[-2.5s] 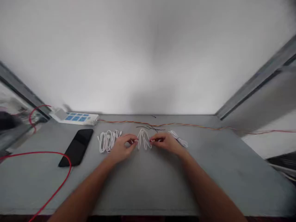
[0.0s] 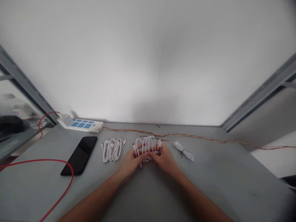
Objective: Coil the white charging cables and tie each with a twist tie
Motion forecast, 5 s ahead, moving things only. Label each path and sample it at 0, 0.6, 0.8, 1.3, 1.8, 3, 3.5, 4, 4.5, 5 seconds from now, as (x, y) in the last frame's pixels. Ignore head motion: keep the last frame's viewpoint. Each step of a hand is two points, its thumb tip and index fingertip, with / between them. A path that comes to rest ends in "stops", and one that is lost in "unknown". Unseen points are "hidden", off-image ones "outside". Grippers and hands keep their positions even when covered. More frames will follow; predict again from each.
white charging cable: (147, 147) (147, 144) (147, 143) (147, 143) (146, 143) (143, 156) (151, 150) (139, 142) (141, 142) (146, 148)
black twist tie: (147, 137) (147, 137) (147, 137) (147, 137) (147, 137) (147, 137) (147, 137) (149, 137) (147, 147) (148, 152)
left hand: (149, 153)/(147, 144) (147, 151)/(143, 144) (146, 150)/(143, 144) (145, 149)/(143, 146) (146, 150)/(143, 144) (141, 151)/(142, 142) (147, 155)/(151, 148) (140, 146)/(140, 153) (141, 146)/(141, 151) (145, 150)/(149, 148)

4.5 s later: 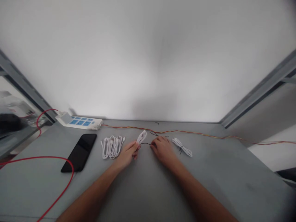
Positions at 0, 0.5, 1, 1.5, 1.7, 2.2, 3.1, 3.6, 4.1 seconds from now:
white charging cable: (141, 139) (146, 144) (147, 145) (147, 147) (147, 146) (147, 150) (147, 153) (153, 148) (174, 146)
white charging cable: (118, 146) (118, 146) (118, 146) (118, 146) (118, 146) (118, 146) (118, 146) (118, 146) (123, 142)
black twist tie: (146, 144) (147, 149) hidden hidden hidden (148, 149) (146, 151) (157, 146) (176, 147)
left hand: (141, 142)/(141, 147) (145, 146)/(148, 144) (144, 149)/(148, 142) (144, 154)/(143, 142) (144, 153)/(144, 141) (146, 164)/(150, 144) (143, 148)/(146, 144) (136, 146)/(136, 141) (126, 141)/(124, 139)
right hand: (152, 145)/(151, 144) (148, 146)/(146, 147) (143, 150)/(147, 158) (142, 151)/(143, 159) (143, 150)/(143, 155) (148, 150)/(149, 153) (149, 152)/(147, 154) (158, 142)/(159, 144) (179, 144)/(180, 148)

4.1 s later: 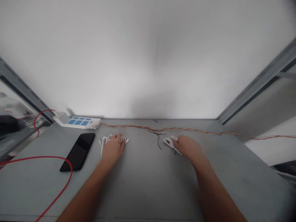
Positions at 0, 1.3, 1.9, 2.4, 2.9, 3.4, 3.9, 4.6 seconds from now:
white charging cable: (172, 144) (180, 145) stops
white charging cable: (121, 141) (136, 153) (141, 149) (144, 150) (145, 150) (145, 151) (147, 146) (144, 151)
black twist tie: (174, 144) (180, 146) stops
left hand: (124, 140)/(122, 137) (131, 142)/(135, 137) (128, 150)/(129, 148) (135, 147)/(135, 144) (131, 149)/(132, 150) (136, 144)/(138, 147) (134, 148)/(133, 145) (132, 142)/(131, 142)
right hand: (176, 141)/(178, 145) (138, 152)/(142, 141) (146, 149)/(145, 146) (148, 145)/(145, 141) (154, 138)/(152, 141) (155, 137)/(153, 142) (169, 129)/(169, 135) (154, 139)/(154, 144)

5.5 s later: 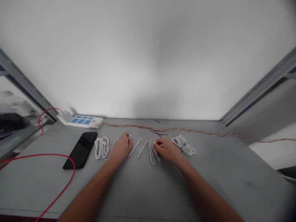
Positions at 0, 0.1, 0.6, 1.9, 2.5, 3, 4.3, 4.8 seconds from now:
white charging cable: (146, 150) (145, 149) (144, 146) (146, 147) (146, 147) (145, 147) (145, 139) (145, 137)
left hand: (129, 140)/(128, 136) (127, 138)/(127, 135) (127, 134)/(127, 131) (138, 144)/(141, 143) (137, 144)/(141, 143) (133, 141)/(134, 139) (141, 142)/(139, 135) (138, 141)/(138, 136)
right hand: (153, 143)/(155, 149) (156, 141)/(156, 147) (158, 138)/(156, 139) (155, 145)/(152, 144) (155, 145)/(153, 144) (153, 141)/(152, 142) (151, 139)/(158, 138) (153, 138)/(161, 138)

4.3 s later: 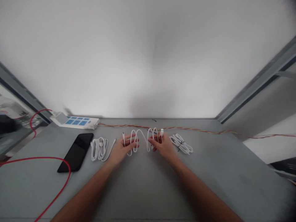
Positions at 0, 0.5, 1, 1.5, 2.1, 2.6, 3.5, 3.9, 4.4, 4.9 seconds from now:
white charging cable: (142, 139) (143, 137) (144, 135) (143, 136) (142, 137) (142, 137) (138, 148) (142, 146) (145, 151) (140, 140)
left hand: (138, 142)/(136, 135) (135, 141)/(135, 136) (134, 141)/(132, 140) (134, 141)/(132, 140) (134, 141)/(132, 140) (134, 141)/(131, 140) (138, 144)/(143, 141) (141, 148)/(144, 138) (144, 159)/(145, 141) (137, 144)/(142, 141)
right hand: (148, 138)/(155, 137) (150, 137)/(158, 137) (155, 135)/(162, 136) (154, 136)/(162, 136) (153, 139)/(160, 138) (153, 139)/(159, 138) (143, 143)/(145, 151) (140, 148)/(141, 153) (139, 151)/(140, 151) (152, 138)/(154, 138)

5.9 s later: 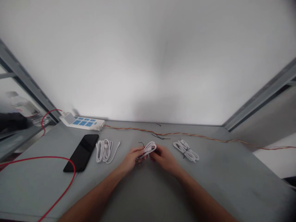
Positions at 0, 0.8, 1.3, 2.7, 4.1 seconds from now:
white charging cable: (147, 150) (150, 148) (151, 148) (147, 153) (175, 153)
white charging cable: (108, 151) (108, 151) (108, 151) (108, 151) (115, 152)
black twist tie: (142, 146) hidden hidden (147, 153) (174, 151)
left hand: (147, 149)/(150, 154) (143, 153)/(149, 144) (144, 154)/(150, 144) (146, 153)/(150, 147) (118, 144)/(116, 141)

